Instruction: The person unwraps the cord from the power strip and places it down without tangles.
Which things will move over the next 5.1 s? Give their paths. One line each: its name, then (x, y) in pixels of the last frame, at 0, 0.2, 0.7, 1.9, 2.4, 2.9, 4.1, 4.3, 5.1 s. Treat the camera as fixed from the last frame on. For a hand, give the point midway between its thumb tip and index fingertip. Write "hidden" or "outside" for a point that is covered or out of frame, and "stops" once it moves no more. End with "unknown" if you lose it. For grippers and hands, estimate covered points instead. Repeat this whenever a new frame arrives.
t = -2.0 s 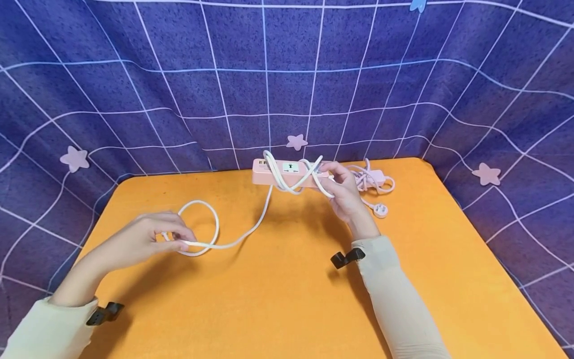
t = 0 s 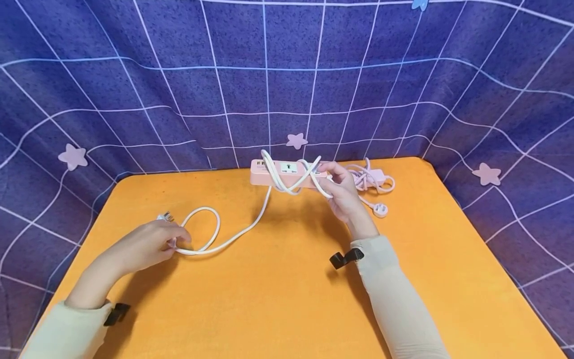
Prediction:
left hand: (176, 246) (189, 236) (232, 213) (258, 204) (257, 203) (252, 196) (224, 151) (221, 146) (224, 150)

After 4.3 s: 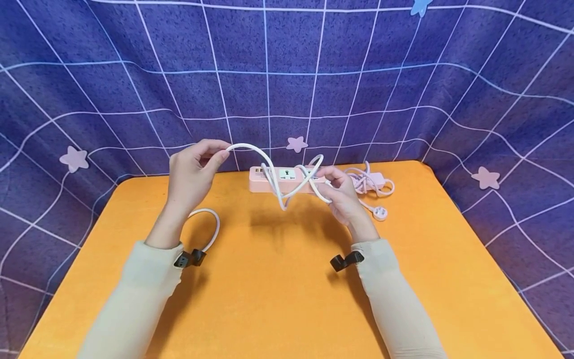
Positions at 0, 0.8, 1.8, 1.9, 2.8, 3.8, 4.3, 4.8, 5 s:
left hand: (222, 149) (225, 153) (167, 221) (168, 234) (169, 310) (204, 257) (231, 216) (249, 209) (252, 206)

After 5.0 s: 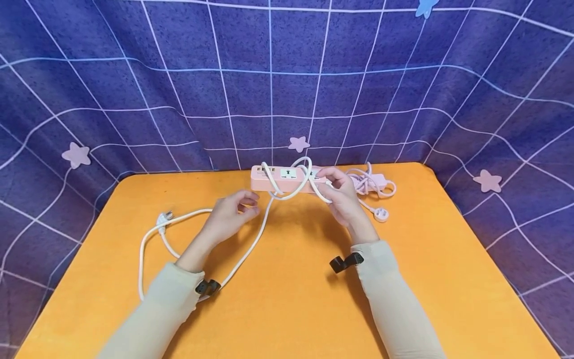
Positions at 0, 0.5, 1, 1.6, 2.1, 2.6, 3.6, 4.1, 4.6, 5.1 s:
left hand: (253, 205) (260, 209) (262, 210) (257, 205) (256, 200) (250, 196) (241, 173) (235, 163) (231, 151) (228, 149)

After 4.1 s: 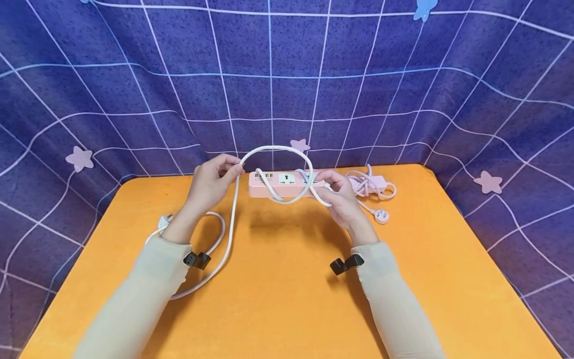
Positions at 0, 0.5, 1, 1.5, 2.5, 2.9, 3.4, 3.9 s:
left hand: (236, 165) (232, 154) (229, 151) (225, 152) (234, 204) (240, 228) (258, 263) (263, 302)

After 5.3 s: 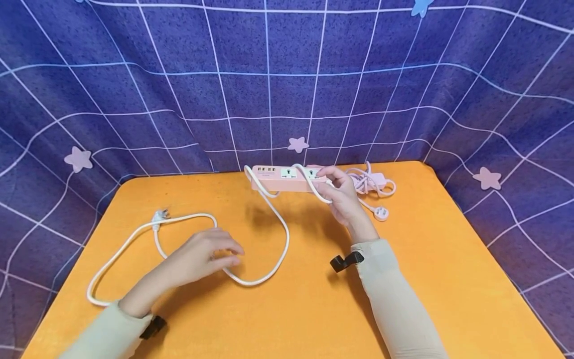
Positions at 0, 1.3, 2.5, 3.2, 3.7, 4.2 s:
left hand: (235, 258) (251, 194) (236, 176) (229, 168) (221, 163) (214, 160)

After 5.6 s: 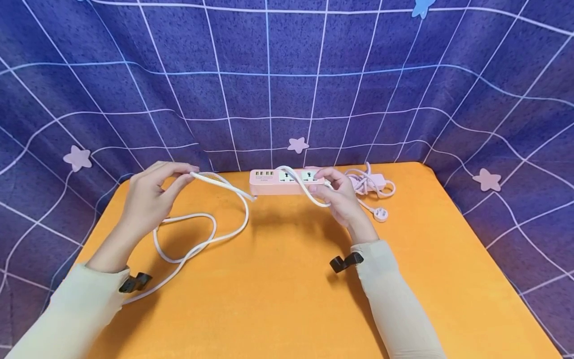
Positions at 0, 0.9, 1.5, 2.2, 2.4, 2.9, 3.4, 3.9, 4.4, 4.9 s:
left hand: (189, 174) (185, 231) (201, 257) (210, 258) (215, 249) (236, 218) (250, 213) (254, 213) (252, 213) (243, 200)

